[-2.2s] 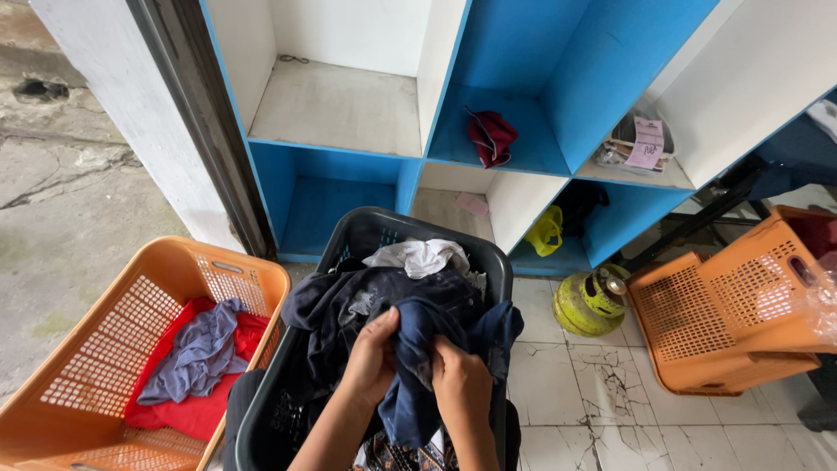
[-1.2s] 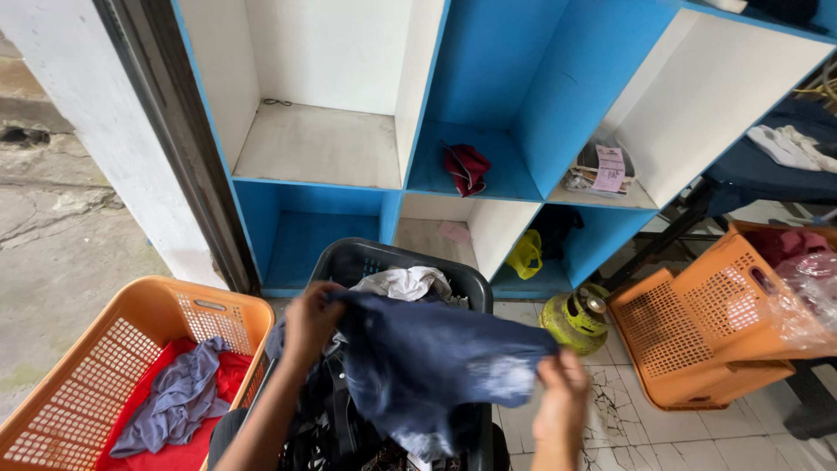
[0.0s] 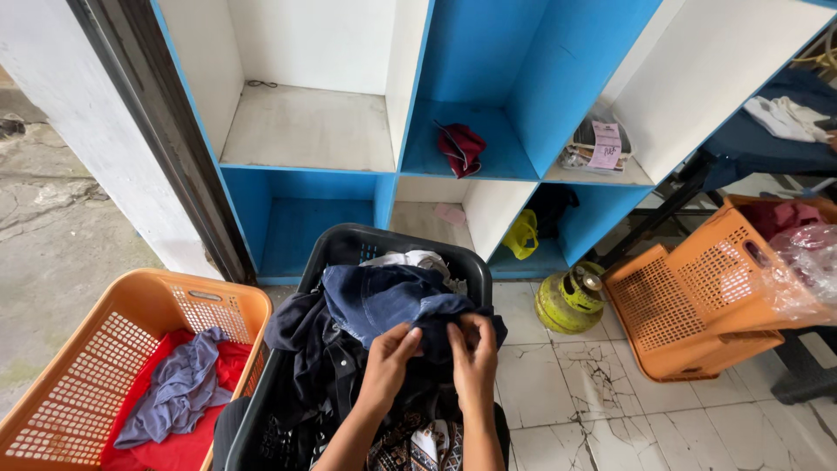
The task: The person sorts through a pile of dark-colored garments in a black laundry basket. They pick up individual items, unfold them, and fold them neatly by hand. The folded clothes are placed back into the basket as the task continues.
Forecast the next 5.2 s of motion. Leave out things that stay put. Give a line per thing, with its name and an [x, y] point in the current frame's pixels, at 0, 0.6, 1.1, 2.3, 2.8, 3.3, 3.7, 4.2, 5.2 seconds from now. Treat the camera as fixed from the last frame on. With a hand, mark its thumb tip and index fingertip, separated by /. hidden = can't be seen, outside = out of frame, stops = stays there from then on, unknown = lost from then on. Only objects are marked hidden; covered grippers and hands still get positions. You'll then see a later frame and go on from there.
navy blue garment with dark grey inside: [399, 307] [406, 327] [406, 329] [410, 330] [411, 326] [431, 333] [433, 288] [409, 302] [390, 308]
left hand: [417, 330]/[428, 337] [407, 347]/[402, 329] [393, 339]/[411, 352] [402, 332]/[422, 330] [420, 340]/[428, 353] [409, 365]/[415, 335] [351, 228]/[362, 210] [466, 348]/[433, 349] [403, 333]/[421, 348]
right hand: [451, 327]/[459, 323] [447, 370]/[452, 372] [461, 348]/[457, 343] [461, 328]/[455, 339] [456, 343]/[465, 362] [560, 357]/[551, 361] [632, 378]/[624, 395] [506, 343]/[503, 350] [444, 363]/[449, 352]

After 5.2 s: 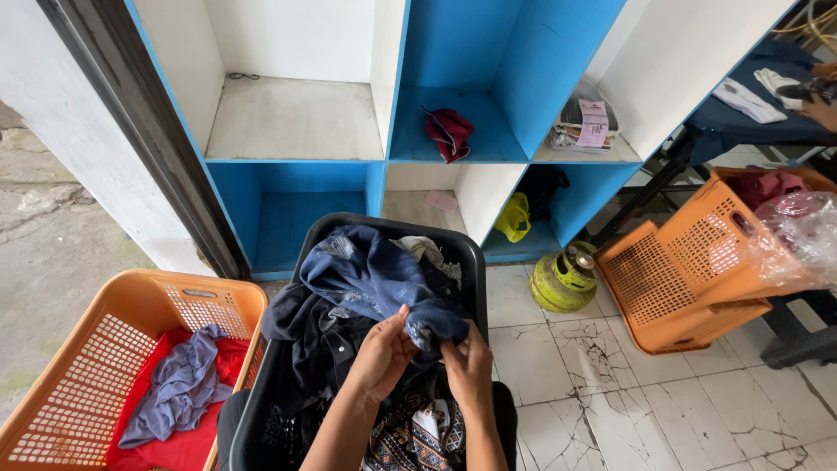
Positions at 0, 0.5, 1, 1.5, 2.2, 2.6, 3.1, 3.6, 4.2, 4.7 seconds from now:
navy blue garment with dark grey inside: [386, 285] [371, 309] [380, 292] [377, 289] [368, 273] [368, 288] [414, 294] [404, 301] [389, 291] [386, 295]
left hand: [400, 308]/[418, 321] [347, 306]/[368, 302] [399, 335]/[379, 319] [371, 301]/[386, 294] [402, 327]/[400, 285] [407, 350]/[404, 284] [354, 301]/[355, 290] [403, 288]/[400, 305] [376, 270]/[395, 277] [373, 272]/[385, 298]
right hand: [441, 335]/[446, 324] [433, 363]/[439, 338] [423, 322]/[418, 318] [434, 313]/[424, 305] [421, 306]/[421, 289] [428, 306]/[427, 293] [537, 277]/[545, 270] [467, 292]/[473, 278] [435, 300]/[436, 288] [447, 287]/[435, 290]

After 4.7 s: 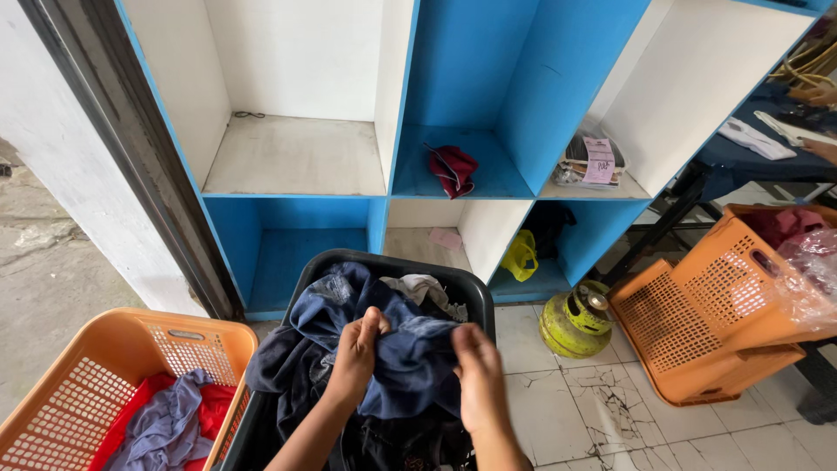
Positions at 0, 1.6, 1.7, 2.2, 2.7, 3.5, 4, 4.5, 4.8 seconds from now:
navy blue garment with dark grey inside: [386, 338] [415, 354] [414, 356] [369, 369] [383, 406] [338, 182] [381, 322] [386, 323] [402, 327]
left hand: [372, 310]/[385, 340] [372, 361]/[379, 342] [359, 360]/[368, 337] [367, 447]/[396, 431] [339, 385]/[330, 345] [227, 175]/[198, 165] [379, 433]/[384, 397] [383, 379]/[351, 342] [389, 384]/[366, 326]

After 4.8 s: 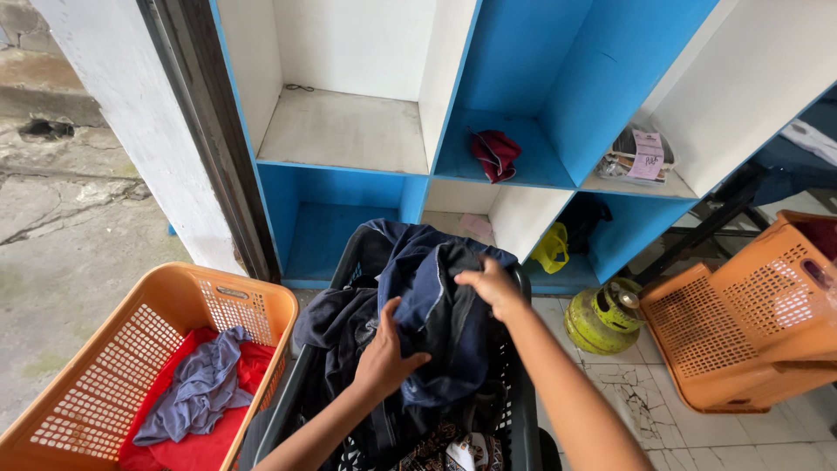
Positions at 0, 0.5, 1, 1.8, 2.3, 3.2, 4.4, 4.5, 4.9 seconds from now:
navy blue garment with dark grey inside: [434, 307] [407, 304] [412, 239] [417, 330] [422, 328] [427, 317] [437, 310] [456, 309] [470, 325]
left hand: [421, 358]/[403, 302] [307, 276]/[318, 245] [332, 208]/[338, 199] [332, 403]/[347, 373] [367, 316]/[370, 311] [399, 326]/[414, 287] [422, 281]/[401, 254] [437, 297]/[410, 263] [443, 327]/[448, 308]
right hand: [459, 279]/[466, 264] [522, 339]/[482, 307] [513, 229]/[513, 207] [498, 383]/[492, 359] [494, 356]/[496, 347] [456, 331]/[455, 319] [510, 288]/[495, 291] [531, 278]/[513, 282] [558, 268]/[543, 276]

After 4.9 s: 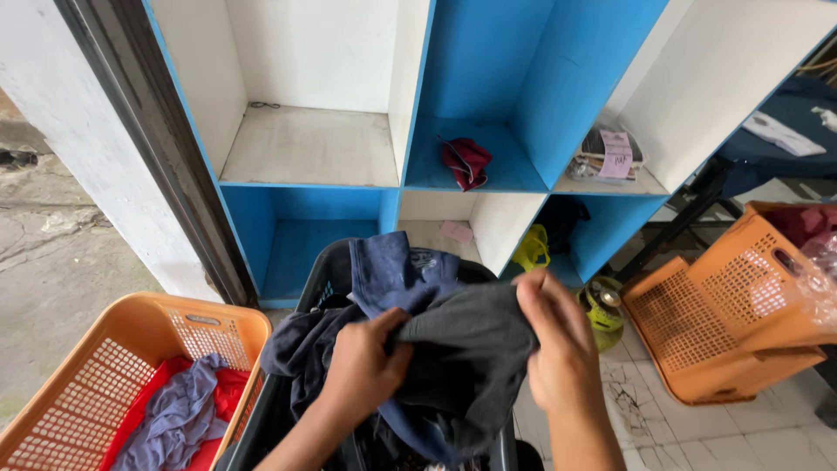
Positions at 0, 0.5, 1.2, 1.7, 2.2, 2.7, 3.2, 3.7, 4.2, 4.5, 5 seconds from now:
navy blue garment with dark grey inside: [438, 347] [410, 346] [450, 342] [470, 364] [431, 351] [421, 372] [464, 289] [419, 298] [406, 325] [420, 341] [429, 342]
left hand: [412, 349]/[417, 327] [377, 336]/[395, 311] [437, 311]/[394, 286] [442, 321]/[452, 340] [388, 303]/[409, 311] [422, 407]/[405, 336] [340, 269]/[334, 259] [383, 327]/[360, 330] [384, 342]/[397, 342] [407, 357]/[393, 346] [398, 345]/[422, 354]
right hand: [529, 284]/[514, 292] [413, 350]/[418, 335] [505, 279]/[485, 274] [521, 293]/[536, 299] [442, 376]/[452, 349] [440, 344]/[439, 348] [699, 296]/[685, 299] [431, 356]/[440, 369] [432, 370]/[433, 364] [469, 373]/[457, 362] [487, 347]/[478, 362]

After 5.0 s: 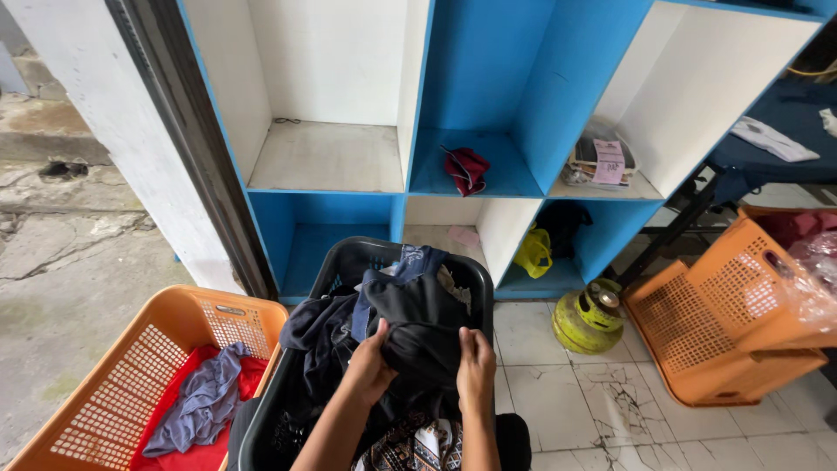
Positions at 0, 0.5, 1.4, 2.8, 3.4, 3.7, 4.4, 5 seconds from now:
navy blue garment with dark grey inside: [416, 324] [417, 301] [412, 321] [395, 309] [389, 304] [389, 302] [396, 314] [394, 313]
left hand: [389, 325]/[410, 335] [403, 319]/[418, 318] [401, 305]/[405, 317] [387, 306]/[403, 307] [383, 315]/[396, 318] [387, 310]/[400, 307] [388, 324]/[398, 323] [430, 349]/[429, 359]
right hand: [463, 330]/[457, 344] [439, 344]/[441, 341] [443, 353]/[442, 351] [449, 339]/[442, 326] [440, 325]/[441, 315] [432, 332]/[442, 315] [465, 331]/[464, 328] [503, 333]/[491, 344]

